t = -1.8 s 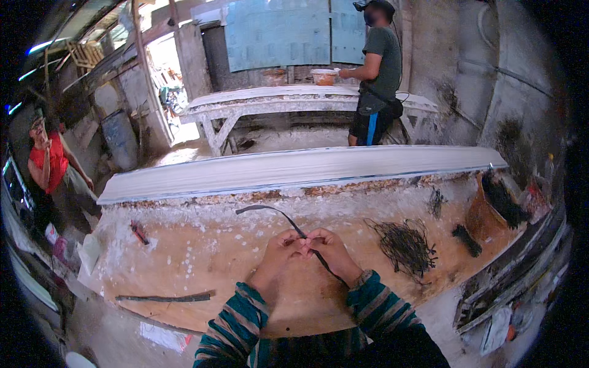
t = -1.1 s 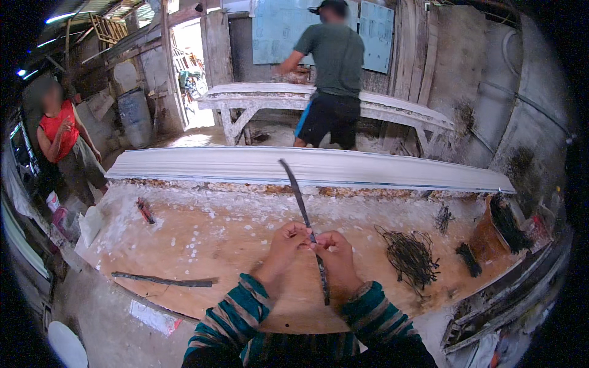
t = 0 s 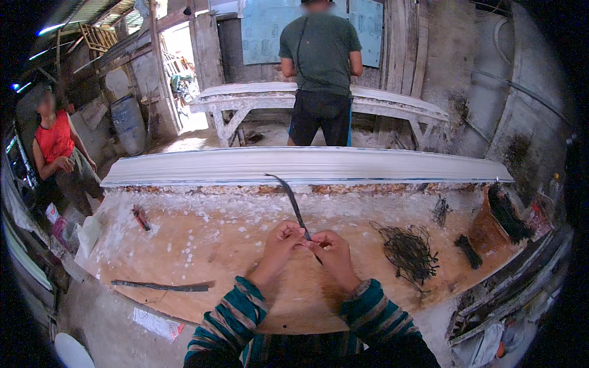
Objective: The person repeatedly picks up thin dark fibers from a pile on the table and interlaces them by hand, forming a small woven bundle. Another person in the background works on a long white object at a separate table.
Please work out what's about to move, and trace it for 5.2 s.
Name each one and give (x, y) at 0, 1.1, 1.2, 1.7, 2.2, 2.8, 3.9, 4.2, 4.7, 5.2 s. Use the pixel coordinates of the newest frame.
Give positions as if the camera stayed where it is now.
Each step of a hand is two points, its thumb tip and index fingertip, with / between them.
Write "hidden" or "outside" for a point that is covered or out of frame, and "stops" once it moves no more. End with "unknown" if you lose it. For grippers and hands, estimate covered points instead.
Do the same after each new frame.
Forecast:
wide black plastic fiber strip: (305, 232) (304, 232) (304, 234) (302, 233) (308, 232) (304, 233) (313, 241) (306, 242) (301, 248) (307, 249)
left hand: (301, 229)/(301, 230) (305, 240)/(301, 234) (305, 240)/(303, 233) (309, 240)/(307, 236) (306, 235)/(305, 233) stops
right hand: (309, 244)/(313, 242) (311, 245)/(312, 243) (311, 244)/(312, 243) (311, 243)/(313, 242) (314, 241)/(316, 240) (313, 241)/(314, 240) (311, 244)/(318, 247) (303, 251)/(308, 250) (299, 255)/(302, 256) (307, 247)/(312, 246)

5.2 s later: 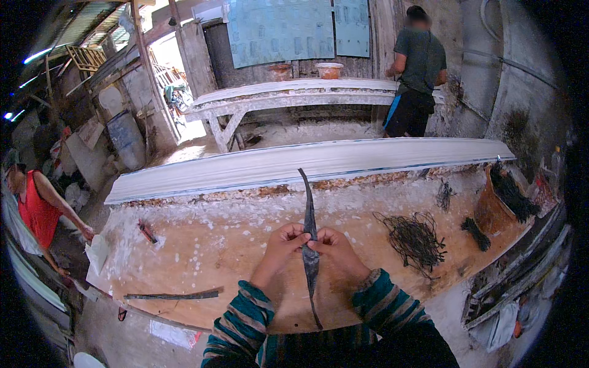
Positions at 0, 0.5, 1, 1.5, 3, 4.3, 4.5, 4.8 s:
wide black plastic fiber strip: (310, 247) (311, 254) (310, 254) (304, 257) (312, 267) (319, 280) (319, 280) (307, 276)
left hand: (307, 235)/(308, 231) (309, 237)/(310, 238) (307, 235)/(306, 238) (306, 230)/(302, 237) (311, 237)/(310, 241) (304, 231)/(302, 237) (303, 230)/(303, 234) (288, 221)/(291, 225)
right hand: (310, 244)/(315, 243) (315, 239)/(319, 238) (319, 236)/(323, 237) (312, 246)/(315, 245) (317, 237)/(321, 237) (314, 241)/(318, 246) (313, 241)/(317, 245) (303, 257)/(307, 258)

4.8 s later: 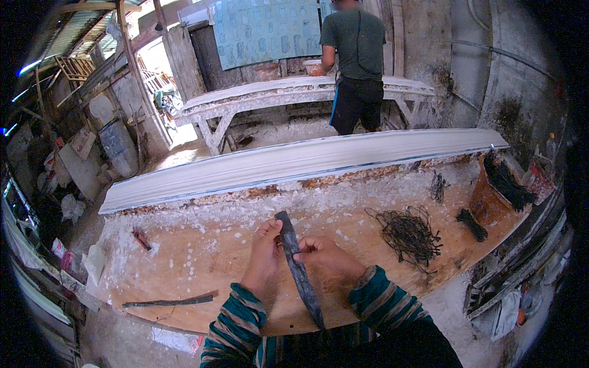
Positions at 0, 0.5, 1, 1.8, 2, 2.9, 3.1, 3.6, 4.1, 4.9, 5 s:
wide black plastic fiber strip: (301, 276) (301, 269) (299, 262) (317, 218) (309, 217) (302, 220) (303, 218) (299, 214) stops
left hand: (278, 221)/(282, 226) (260, 218)/(266, 222) (250, 216)/(258, 216) (308, 241)/(309, 244) (303, 235)/(305, 239) (305, 240)/(303, 238) (303, 237)/(300, 235) (295, 230)/(292, 229) (302, 235)/(298, 237) (296, 232)/(293, 233) (302, 234)/(300, 232)
right hand: (295, 257)/(300, 258) (296, 262)/(299, 263) (299, 264)/(296, 259) (315, 227)/(319, 227) (307, 237)/(310, 233) (311, 233)/(311, 230) (312, 232)/(312, 228) (306, 242)/(308, 238) stops

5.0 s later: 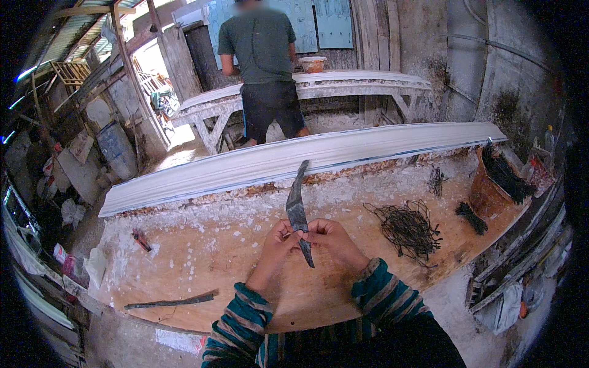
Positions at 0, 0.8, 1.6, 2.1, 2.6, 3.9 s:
wide black plastic fiber strip: (295, 209) (285, 207) stops
right hand: (304, 236)/(304, 235) (302, 242)/(303, 239) (304, 239)/(305, 238) (300, 246)/(303, 244) (302, 244)/(304, 242) (299, 247)/(297, 247)

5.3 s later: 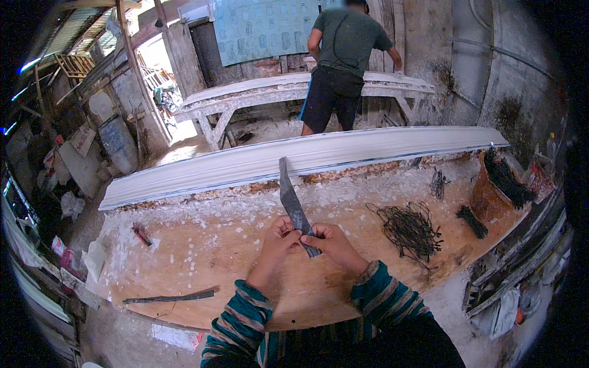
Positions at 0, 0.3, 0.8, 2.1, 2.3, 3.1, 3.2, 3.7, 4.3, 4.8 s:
wide black plastic fiber strip: (292, 204) (291, 202) (289, 204) (281, 221) (284, 232) (305, 223) (305, 224) (308, 223) (309, 224) (308, 231)
left hand: (299, 229)/(298, 223) (296, 229)/(297, 220) (287, 219)/(291, 225) (286, 218)/(286, 220) (286, 218)/(287, 221) (307, 232)/(305, 230) (306, 232)/(305, 232) (308, 232)/(309, 231) stops
right hand: (303, 239)/(308, 243) (304, 237)/(307, 241) (301, 242)/(306, 246) (297, 277)/(302, 276) (301, 286)/(308, 283) (313, 230)/(311, 231) (312, 231)/(312, 232) (313, 233)/(317, 233) stops

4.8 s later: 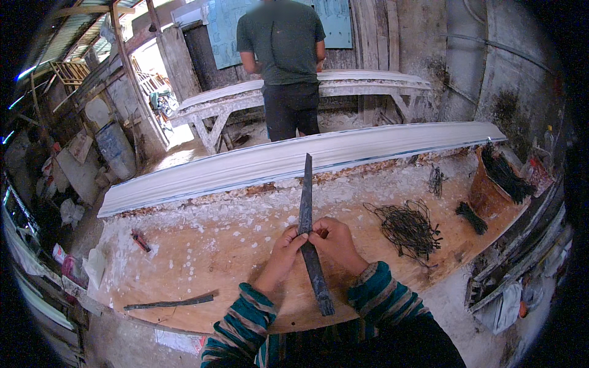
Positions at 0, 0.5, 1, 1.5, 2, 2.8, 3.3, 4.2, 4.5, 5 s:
wide black plastic fiber strip: (306, 235) (277, 228) (175, 232) (213, 227) (293, 230) (302, 236) (302, 237) (245, 225) (153, 228) (175, 224)
thin black fiber strand: hidden hidden (323, 236) (326, 243) (328, 251) stops
thin black fiber strand: hidden hidden hidden hidden hidden hidden hidden (314, 232) (318, 234) (346, 211)
left hand: (306, 236)/(311, 233) (268, 222)/(275, 219) (166, 224)/(170, 221) (208, 215)/(216, 214) (297, 232)/(299, 231) (301, 233)/(304, 232) (302, 234)/(303, 234) (234, 221)/(239, 213) (153, 231)/(155, 224) (170, 222)/(173, 217)
right hand: (312, 234)/(315, 233) (314, 237)/(320, 236) (322, 236)/(328, 232) (324, 238)/(323, 223) (303, 241)/(301, 237) (308, 231)/(306, 232) (309, 234)/(309, 231) (313, 239)/(319, 236) (321, 226)/(322, 228) (345, 205)/(344, 209)

